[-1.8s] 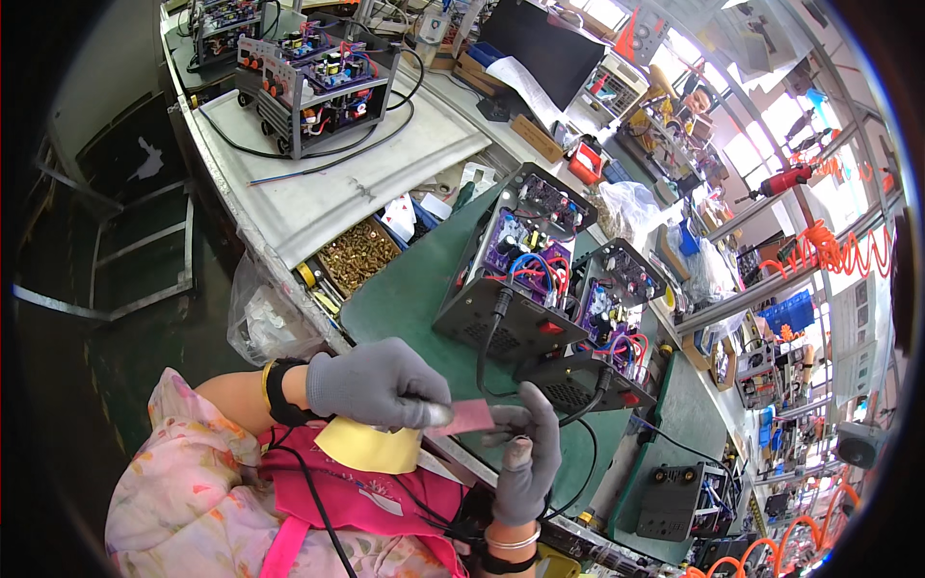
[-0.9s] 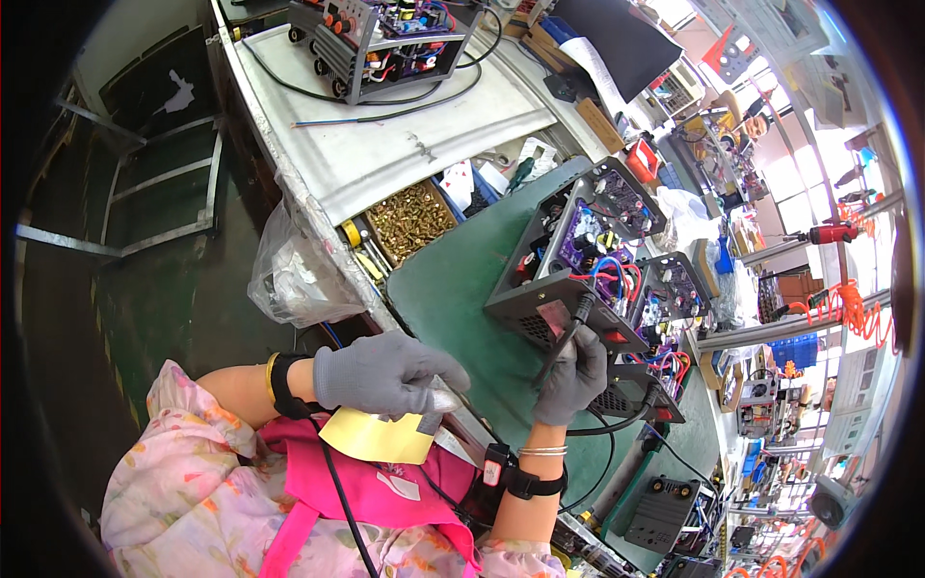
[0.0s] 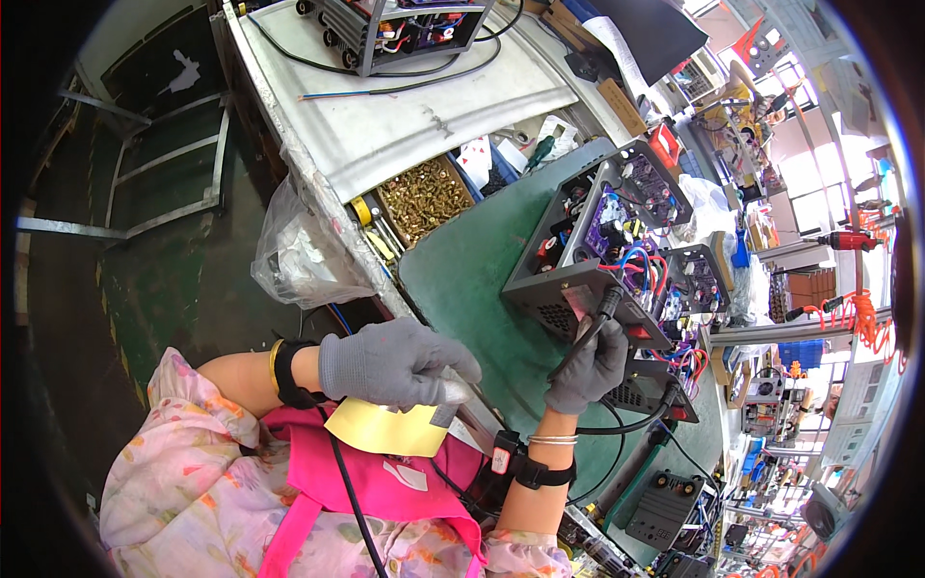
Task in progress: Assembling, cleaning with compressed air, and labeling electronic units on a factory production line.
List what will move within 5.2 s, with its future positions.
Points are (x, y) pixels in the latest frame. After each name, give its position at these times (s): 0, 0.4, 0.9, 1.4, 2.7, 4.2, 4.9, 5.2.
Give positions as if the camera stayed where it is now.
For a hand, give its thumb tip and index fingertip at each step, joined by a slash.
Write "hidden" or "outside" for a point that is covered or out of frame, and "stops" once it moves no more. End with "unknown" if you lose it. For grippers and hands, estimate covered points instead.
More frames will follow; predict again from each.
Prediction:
rectangular silver sticker: (580, 301) (580, 298) (580, 298) (582, 299) hidden hidden (604, 316) (604, 316)
yellow sticker backing sheet: (389, 428) (388, 428) (388, 426) (388, 427) (391, 420) outside outside outside
long strip of barcode labels: hidden hidden hidden hidden hidden (466, 452) (453, 498) (480, 454)
left hand: (464, 396)/(465, 380) (464, 397)/(463, 380) (463, 397)/(468, 378) (462, 397)/(465, 380) (452, 412)/(463, 392) (436, 458)/(448, 431) (439, 485)/(449, 485) (457, 457)/(467, 449)
right hand: (586, 325)/(598, 318) (587, 322)/(600, 317) (588, 319)/(598, 313) (590, 319)/(600, 315) (541, 298)/(536, 283) outside outside outside

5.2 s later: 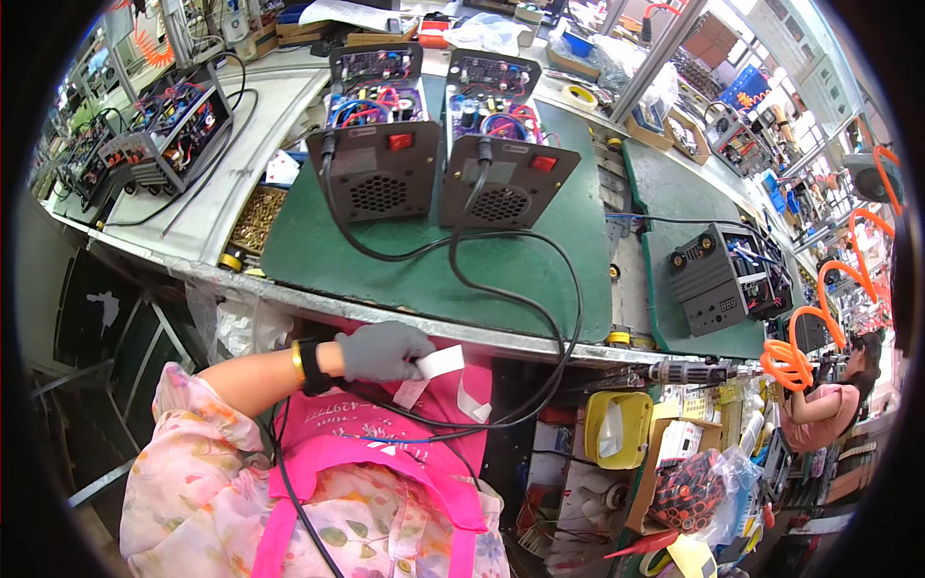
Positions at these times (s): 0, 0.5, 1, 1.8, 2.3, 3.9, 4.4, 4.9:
long strip of barcode labels: (441, 363) (420, 373) (422, 382) (396, 351) (499, 305) (541, 248) (533, 261) (524, 273)
black handheld barcode scanner: hidden (478, 429) (422, 447) (421, 449) (525, 374) hidden hidden (598, 357)
left hand: (420, 379)/(427, 368) (400, 401)/(411, 385) (397, 406)/(404, 392) (474, 270)/(486, 222) (639, 209)/(636, 190) (498, 347)/(518, 316) (506, 351)/(525, 314) (498, 352)/(515, 312)
right hand: (732, 557)/(751, 557) (461, 458)/(471, 426) (418, 474)/(411, 439) (415, 476)/(402, 435) (479, 394)/(510, 327) (346, 163)/(305, 146) (627, 346)/(628, 295) (543, 357)/(615, 325)

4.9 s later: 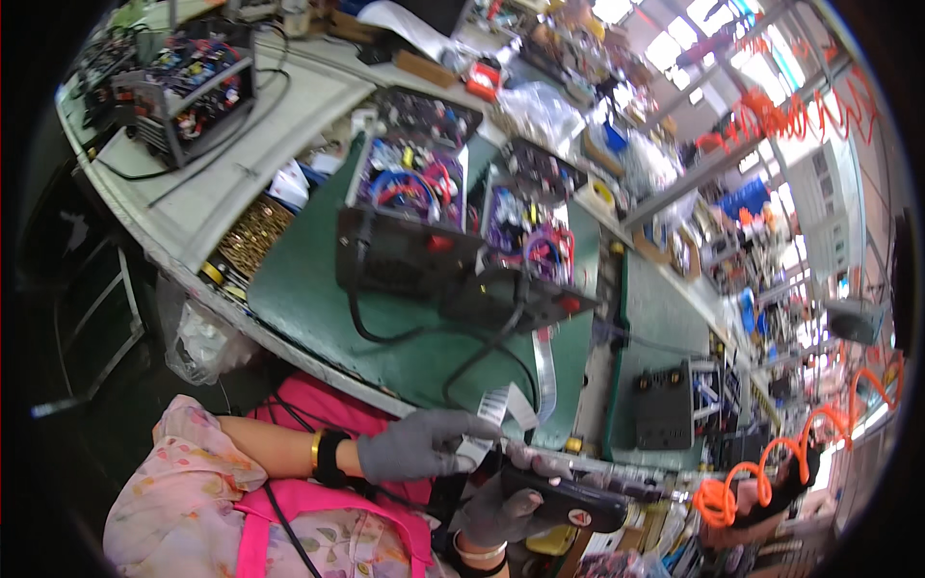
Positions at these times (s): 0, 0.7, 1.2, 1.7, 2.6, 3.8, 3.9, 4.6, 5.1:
long strip of barcode labels: (517, 403) (520, 415) (521, 415) (524, 418) stops
black handheld barcode scanner: (568, 500) (557, 505) (555, 507) (553, 507) (551, 505) (561, 505) (562, 506) (550, 506) (542, 505)
left hand: (477, 470)/(499, 433) (473, 476)/(499, 452) (470, 482)/(505, 451) (465, 483)/(504, 451) (463, 487)/(507, 455) (460, 476)/(504, 441) (462, 478)/(505, 442) (464, 475)/(498, 444) (471, 477)/(501, 447)
right hand: (525, 496)/(587, 471) (519, 503)/(567, 474) (518, 505)/(571, 477) (516, 507)/(577, 475) (513, 494)/(573, 469) (540, 495)/(578, 479) (541, 497)/(578, 480) (517, 498)/(555, 485) (503, 501)/(563, 471)

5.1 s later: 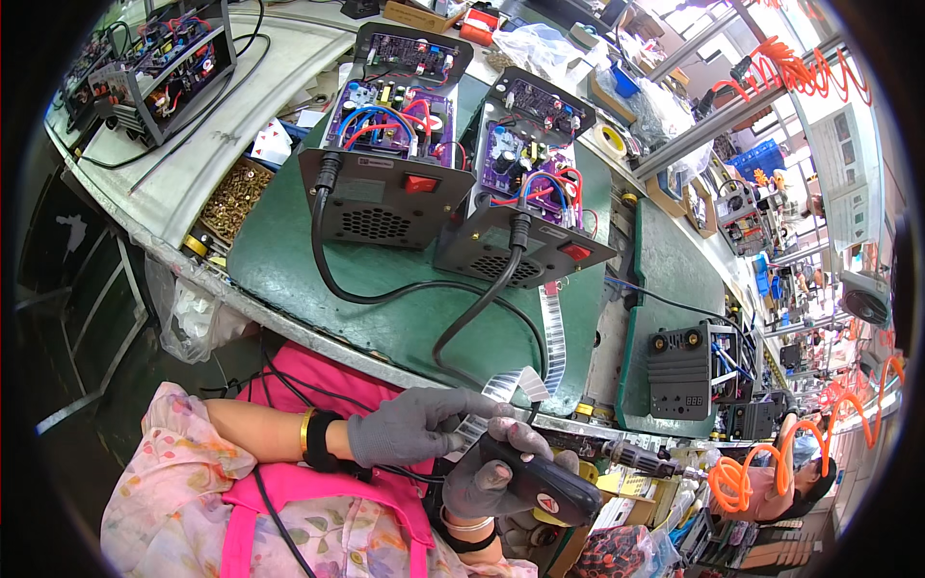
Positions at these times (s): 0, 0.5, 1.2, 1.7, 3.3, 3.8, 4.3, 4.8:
long strip of barcode labels: (530, 383) (535, 387) (525, 385) (524, 385) (522, 385) (528, 394) (526, 365) (550, 373)
black handheld barcode scanner: (545, 483) (550, 483) (566, 491) (564, 490) (545, 492) (548, 487) (537, 408) (542, 415)
left hand: (468, 445)/(501, 410) (456, 454)/(507, 417) (459, 442)/(502, 406) (454, 440)/(498, 407) (472, 440)/(499, 409) (458, 445)/(505, 415) (464, 420)/(500, 383) (523, 403)/(535, 360)
right hand: (499, 478)/(571, 441) (510, 473)/(584, 448) (535, 484)/(563, 446) (534, 484)/(558, 447) (497, 478)/(572, 452) (508, 474)/(575, 450) (511, 423)/(512, 407) (499, 415)/(513, 415)

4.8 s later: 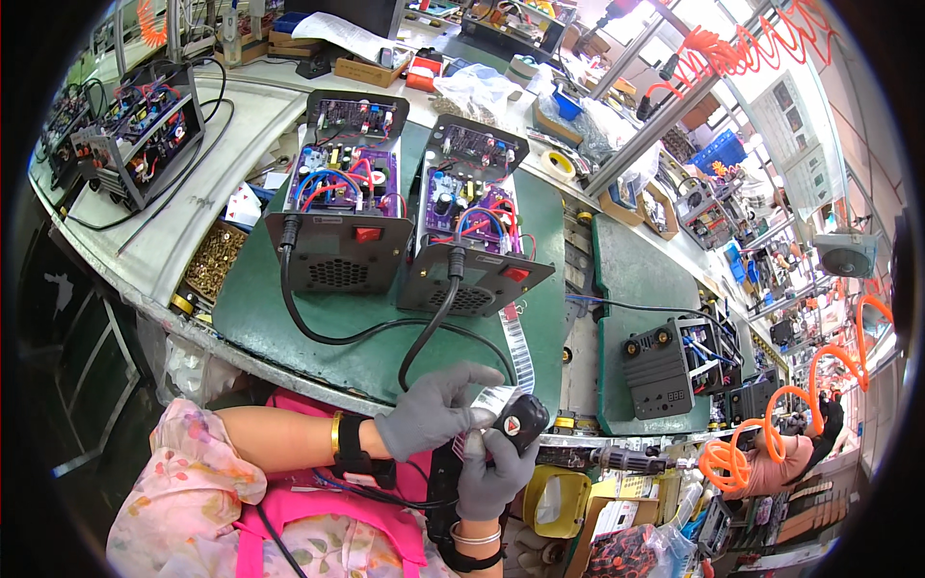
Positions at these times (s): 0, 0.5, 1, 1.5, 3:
long strip of barcode labels: (513, 387) (516, 403) (565, 463) (624, 571) hidden
black handheld barcode scanner: (513, 428) (563, 344) hidden hidden hidden
open black welder unit with purple circuit board: (343, 195) (343, 195) (343, 195) (343, 195) (347, 248)
open black welder unit with purple circuit board: (471, 220) (471, 220) (471, 220) (471, 220) (440, 186)
left hand: (491, 418)/(498, 378) (465, 438)/(478, 406) (449, 505)/(486, 460) (433, 494)/(464, 450) (361, 401)/(374, 354)
right hand: (471, 432)/(486, 432) (531, 351)/(541, 352) (589, 374)/(579, 365) (694, 545)/(699, 540) (522, 214)/(518, 206)

